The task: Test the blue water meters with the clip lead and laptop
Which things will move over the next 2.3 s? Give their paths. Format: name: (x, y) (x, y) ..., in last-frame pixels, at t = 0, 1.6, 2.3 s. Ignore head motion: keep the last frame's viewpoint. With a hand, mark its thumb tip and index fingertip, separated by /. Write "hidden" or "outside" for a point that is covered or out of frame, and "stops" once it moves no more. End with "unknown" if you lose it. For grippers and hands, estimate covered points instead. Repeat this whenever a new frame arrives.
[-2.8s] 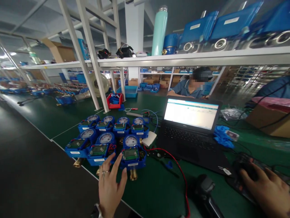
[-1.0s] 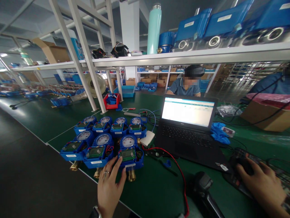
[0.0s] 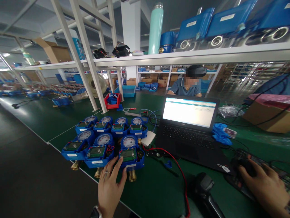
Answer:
blue water meter with brass fitting: (131, 154) (131, 154) (125, 154)
left hand: (124, 168)/(123, 158) (118, 207)/(118, 192) (119, 206)/(124, 195)

